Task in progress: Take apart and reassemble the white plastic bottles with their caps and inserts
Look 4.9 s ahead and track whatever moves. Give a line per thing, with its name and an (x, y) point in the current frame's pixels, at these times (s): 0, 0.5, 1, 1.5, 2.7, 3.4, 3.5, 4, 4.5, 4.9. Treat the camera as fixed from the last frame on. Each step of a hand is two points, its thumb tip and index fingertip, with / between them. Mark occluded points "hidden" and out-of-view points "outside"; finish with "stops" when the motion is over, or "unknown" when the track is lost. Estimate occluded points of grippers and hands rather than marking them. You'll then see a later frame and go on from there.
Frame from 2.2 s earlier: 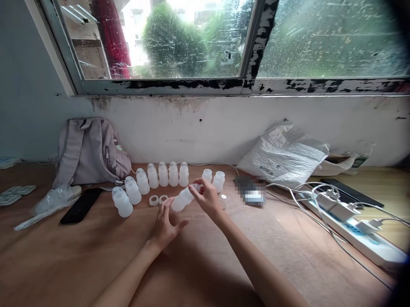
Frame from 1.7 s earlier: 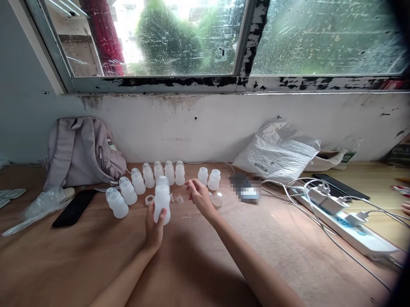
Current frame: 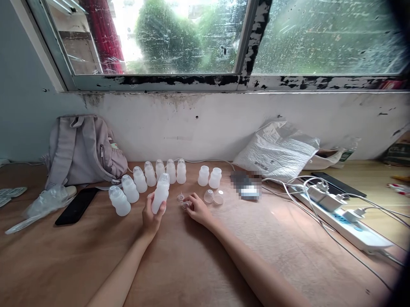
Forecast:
white plastic bottle: (160, 197) (165, 198) (166, 198) (174, 205) (179, 206) (176, 216) (176, 212) (174, 209) (175, 210) (181, 214)
clear dome cap: (165, 178) (171, 181) (172, 182) (183, 188) (189, 188) (201, 179) (200, 181) (200, 194) (203, 197) (204, 196)
white screw ring: hidden hidden hidden hidden hidden (186, 198) (183, 195) (179, 192) (180, 193) (187, 200)
clear silicone nipple: hidden hidden hidden hidden hidden (190, 191) (186, 188) (181, 186) (182, 187) hidden
left hand: (164, 202)/(158, 194) (168, 202)/(162, 195) (169, 203)/(164, 196) (177, 209)/(173, 200) (185, 212)/(179, 196) (172, 208)/(186, 209) (172, 207)/(184, 206) (172, 206)/(180, 208) (174, 206)/(182, 210) (189, 219)/(184, 207)
right hand: (189, 207)/(184, 203) (190, 200)/(188, 193) (191, 199)/(188, 193) (187, 188)/(185, 184) (191, 184)/(187, 184) (203, 176)/(201, 170) (202, 178)/(200, 172) (201, 194)/(198, 189) (204, 192)/(200, 188) (182, 190)/(181, 190)

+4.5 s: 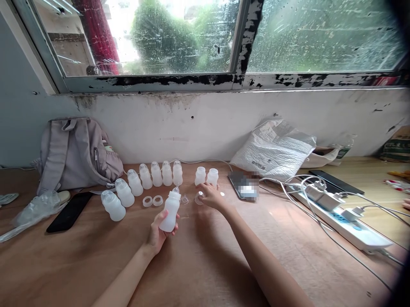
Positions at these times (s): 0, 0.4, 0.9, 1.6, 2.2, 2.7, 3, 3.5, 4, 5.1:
white plastic bottle: (170, 214) (176, 218) (177, 227) (170, 222) (172, 221) (174, 220) (172, 208) (173, 206) (180, 189) (188, 176)
white screw ring: (174, 196) (182, 204) (182, 207) (178, 201) (183, 202) (186, 196) (189, 197) (186, 218) stops
clear silicone nipple: (177, 189) hidden hidden (182, 194) (186, 195) (189, 190) (190, 193) (186, 215) stops
left hand: (168, 210)/(177, 213) (184, 223)/(179, 211) (179, 223)/(182, 226) (166, 215)/(182, 217) (168, 211)/(184, 216) (170, 211)/(185, 215) (168, 210)/(177, 208) (171, 210)/(173, 204) (168, 209)/(163, 200) (158, 205)/(160, 200)
right hand: (201, 194)/(197, 189) (177, 193)/(176, 193) (177, 200)/(180, 202) (180, 201)/(181, 201) (187, 189)/(190, 193) (192, 184)/(189, 186) (189, 189)/(191, 192) (184, 203)/(184, 201) (190, 186)/(189, 187) (191, 170)/(190, 172)

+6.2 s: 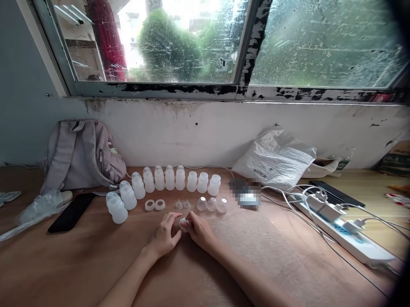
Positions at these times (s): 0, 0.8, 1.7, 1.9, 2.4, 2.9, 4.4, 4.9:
white screw ring: (184, 225) (177, 231) (162, 210) (167, 204) stops
clear silicone nipple: (183, 223) hidden (185, 219) (186, 216) (194, 209) (194, 205) stops
left hand: (180, 229)/(184, 216) (182, 237)/(183, 227) (165, 215)/(164, 204) (169, 207)/(168, 198) (170, 208)/(171, 198) (171, 212)/(172, 201) stops
right hand: (185, 222)/(187, 222) (183, 229)/(179, 230) (186, 222)/(181, 217) (189, 219)/(183, 215) (193, 211)/(191, 205) (196, 207)/(193, 200) (196, 204)/(193, 204) (196, 203)/(192, 204)

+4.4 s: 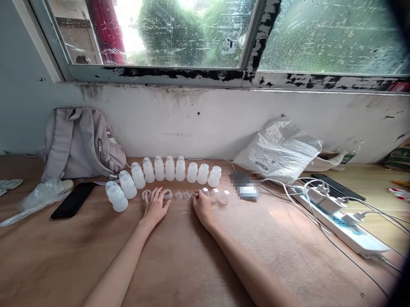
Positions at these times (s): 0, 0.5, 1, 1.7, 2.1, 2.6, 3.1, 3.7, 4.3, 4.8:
white plastic bottle: (180, 170) (180, 170) (180, 170) (180, 170) (180, 170) (180, 171) (182, 171) (190, 212) (192, 223) (177, 205)
clear dome cap: (181, 159) (181, 159) (181, 159) (181, 159) (181, 159) (181, 160) (187, 164) (208, 210) (214, 216) (228, 202)
white screw ring: hidden hidden hidden hidden hidden hidden hidden (202, 210) (208, 218) (187, 192)
left hand: (169, 201)/(168, 192) (168, 201)/(168, 192) (168, 200)/(168, 193) (168, 200)/(167, 192) (168, 200)/(168, 192) (167, 199)/(167, 193) (167, 200)/(166, 193) (190, 224)/(190, 204) (193, 221)/(194, 225) (176, 201)/(181, 204)
right hand: (196, 195)/(192, 195) (196, 194)/(192, 194) (193, 194)/(190, 192) (195, 195)/(191, 191) (196, 194)/(195, 186) (185, 173)/(183, 161) (182, 167)/(184, 160) (208, 204)/(204, 205) (221, 203)/(216, 214) (221, 198)/(228, 195)

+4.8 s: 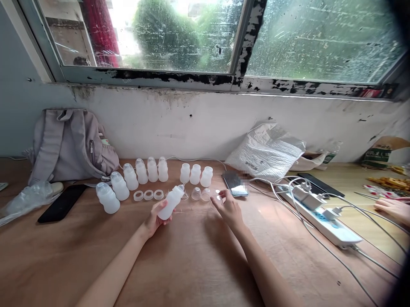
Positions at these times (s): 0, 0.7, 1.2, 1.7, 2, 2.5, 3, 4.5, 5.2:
white plastic bottle: (169, 206) (171, 207) (177, 209) (187, 220) (189, 223) (187, 226) (177, 215) (172, 199) (173, 170)
white screw ring: (178, 192) (181, 195) (188, 202) (199, 212) (202, 216) (201, 215) (190, 204) (188, 220) (188, 220)
clear silicone nipple: (183, 187) (186, 190) (194, 198) (199, 203) (202, 206) (207, 211) (196, 199) (188, 218) (188, 218)
left hand: (167, 200)/(173, 204) (170, 203)/(177, 204) (179, 213)/(179, 207) (188, 228)/(186, 211) (193, 230)/(190, 215) (181, 212)/(189, 222) (170, 206)/(178, 212) (171, 205)/(169, 195) (157, 201)/(162, 197)
right hand: (212, 197)/(218, 194) (214, 199)/(219, 197) (205, 200)/(204, 201) unknown

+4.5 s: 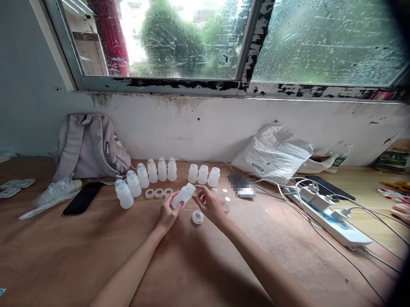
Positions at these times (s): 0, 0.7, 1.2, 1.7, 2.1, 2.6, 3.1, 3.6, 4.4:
white plastic bottle: (183, 197) (182, 170) stops
white screw ring: (197, 217) (197, 217) (197, 217) (197, 217) (190, 223) (179, 238) (146, 205) stops
clear silicone nipple: (197, 216) (197, 216) (197, 216) (197, 216) (192, 221) (184, 239) (190, 212) (180, 200) (178, 202)
left hand: (182, 201)/(179, 193) (168, 198)/(173, 194) (167, 198)/(173, 195) (177, 207)/(182, 203) (194, 234)/(194, 218) (187, 248)/(186, 234) (148, 207)/(145, 197) (161, 203)/(164, 191) (169, 204)/(173, 194)
right hand: (195, 197)/(194, 189) (184, 166)/(185, 166) (184, 168)/(184, 168) (189, 195)/(192, 192) (193, 218)/(194, 221) (189, 236)/(187, 238) (192, 214)/(189, 210) (181, 203)/(179, 200) (172, 168)/(171, 160)

